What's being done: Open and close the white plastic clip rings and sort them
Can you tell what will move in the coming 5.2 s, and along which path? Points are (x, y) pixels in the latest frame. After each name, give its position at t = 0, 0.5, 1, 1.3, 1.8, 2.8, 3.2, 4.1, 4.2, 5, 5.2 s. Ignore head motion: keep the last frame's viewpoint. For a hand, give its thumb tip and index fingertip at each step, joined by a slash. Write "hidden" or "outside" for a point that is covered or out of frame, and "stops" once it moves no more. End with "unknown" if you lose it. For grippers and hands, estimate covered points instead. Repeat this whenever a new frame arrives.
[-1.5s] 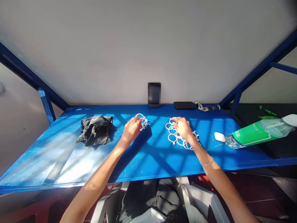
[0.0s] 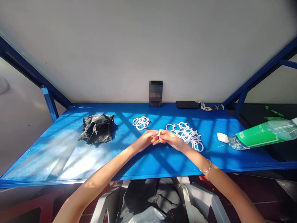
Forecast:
white plastic clip ring: (159, 134) (157, 128) (141, 116) hidden hidden hidden hidden hidden hidden hidden hidden
white plastic clip ring: (170, 128) (170, 127) (170, 126) (161, 124) (157, 128) (157, 129) (139, 115) hidden hidden hidden hidden
white plastic clip ring: hidden hidden hidden hidden hidden hidden (175, 125) (158, 128) (158, 128) (159, 132) (158, 132)
left hand: (160, 131)/(154, 138) (156, 126)/(153, 134) (141, 120)/(142, 123) (146, 121)/(146, 120) (158, 129)/(157, 132) (156, 127)/(153, 133) (142, 118)/(142, 123) (158, 128)/(159, 132) (157, 128)/(159, 132) (160, 129)/(158, 140) (158, 126)/(150, 137)
right hand: (159, 135)/(161, 138) (162, 130)/(160, 130) (168, 126)/(168, 130) (163, 127)/(161, 129) (160, 131)/(159, 128) (163, 126)/(161, 131) (171, 125)/(174, 129) (160, 134)/(158, 136) (162, 131)/(160, 132) (160, 132)/(165, 137) (162, 129)/(168, 136)

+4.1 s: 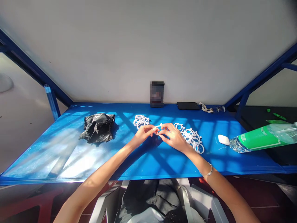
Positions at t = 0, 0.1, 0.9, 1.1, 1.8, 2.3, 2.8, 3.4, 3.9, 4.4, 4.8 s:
white plastic clip ring: (159, 129) (158, 129) (160, 133) (159, 132) (141, 117) hidden hidden hidden hidden hidden hidden
white plastic clip ring: hidden hidden hidden hidden (185, 128) (175, 125) (160, 132) (160, 132) (150, 120) (141, 118) hidden
left hand: (158, 128)/(159, 133) (158, 129)/(159, 132) (161, 130)/(159, 140) (159, 126)/(151, 137) (142, 119)/(142, 121) (150, 123)/(150, 122) (161, 132)/(161, 137) (161, 130)/(153, 136) (150, 122)/(149, 126) (141, 118)/(141, 120) (145, 120)/(145, 120)
right hand: (160, 134)/(159, 136) (162, 132)/(161, 133) (161, 132)/(165, 138) (163, 130)/(168, 137) (183, 126)/(184, 127) (176, 124)/(176, 125) (160, 132)/(160, 132) (162, 131)/(168, 134) (171, 124)/(169, 123) (182, 124)/(185, 129) (175, 124)/(176, 129)

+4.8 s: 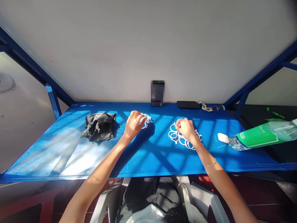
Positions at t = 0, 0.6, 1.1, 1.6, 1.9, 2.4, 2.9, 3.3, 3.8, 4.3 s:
white plastic clip ring: (174, 127) (160, 132) (159, 131) (160, 128) (142, 117) hidden hidden hidden hidden hidden
white plastic clip ring: hidden hidden hidden hidden hidden (175, 131) (161, 136) (161, 133) (160, 132) (143, 118)
left hand: (146, 119)/(146, 118) (161, 129)/(161, 133) (159, 130)/(156, 135) (158, 128)/(155, 135) (146, 117)/(145, 121) (144, 119)/(143, 119) (162, 133)/(163, 133) (162, 131)/(160, 138) (159, 127)/(152, 135) (146, 121)/(145, 125)
right hand: (175, 122)/(176, 127) (160, 129)/(162, 131) (163, 132)/(163, 133) (164, 129)/(163, 132) (171, 130)/(170, 127) (173, 130)/(174, 133) (162, 131)/(163, 133) (160, 130)/(162, 133) (161, 132)/(164, 135) (174, 135)/(173, 134)

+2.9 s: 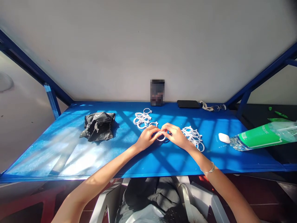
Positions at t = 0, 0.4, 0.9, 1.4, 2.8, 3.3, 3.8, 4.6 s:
white plastic clip ring: (161, 136) (161, 133) (160, 132) (143, 117) hidden hidden hidden hidden
white plastic clip ring: hidden hidden hidden (175, 136) (159, 133) (160, 134) (160, 133) (145, 119)
left hand: (162, 133)/(163, 133) (162, 131)/(160, 138) (158, 127)/(152, 135) (146, 121)/(145, 125) (161, 131)/(159, 135) (160, 131)/(159, 136) (159, 132)/(155, 137) (151, 124)/(150, 127)
right hand: (161, 131)/(162, 133) (160, 130)/(162, 133) (161, 132)/(164, 135) (174, 135)/(173, 134) (159, 132)/(161, 135) (161, 131)/(162, 136) (162, 132)/(164, 136) (174, 137)/(172, 121)

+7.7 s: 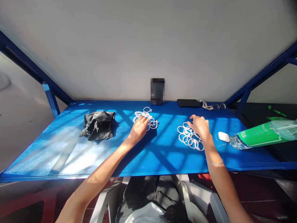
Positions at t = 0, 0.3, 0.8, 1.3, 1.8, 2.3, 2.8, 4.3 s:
white plastic clip ring: hidden (185, 124) (168, 128) (161, 129) (160, 134) (159, 128) (138, 115) hidden
white plastic clip ring: hidden hidden hidden (180, 129) (180, 129) (180, 129) (180, 129) (163, 134)
left hand: (147, 122)/(150, 123) (145, 122)/(149, 119) (148, 122)/(149, 121) (159, 130)/(161, 126) (163, 129)/(154, 138) (160, 127)/(154, 134) (148, 120)/(147, 124) (164, 134)/(157, 141)
right hand: (189, 121)/(190, 119) (188, 121)/(186, 118) (167, 124)/(166, 123) (161, 130)/(159, 129) (161, 132)/(158, 128) (164, 132)/(162, 129) (180, 126)/(175, 124) (163, 128)/(162, 131)

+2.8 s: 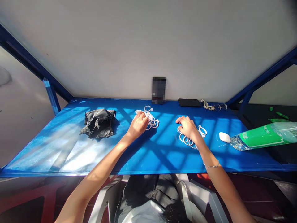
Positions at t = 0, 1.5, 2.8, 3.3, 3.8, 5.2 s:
white plastic clip ring: (181, 129) (165, 133) (145, 114) hidden hidden hidden
white plastic clip ring: hidden hidden hidden (192, 132) (187, 131) (162, 131)
left hand: (149, 119)/(148, 123) (166, 133)/(158, 140) (149, 118)/(149, 122) (146, 118)/(148, 115) (148, 119)/(150, 117) (162, 128)/(158, 135)
right hand: (181, 126)/(176, 123) (165, 127)/(163, 130) (186, 124)/(182, 122) (194, 128)/(185, 125) (190, 129)/(185, 127) (162, 130)/(166, 134)

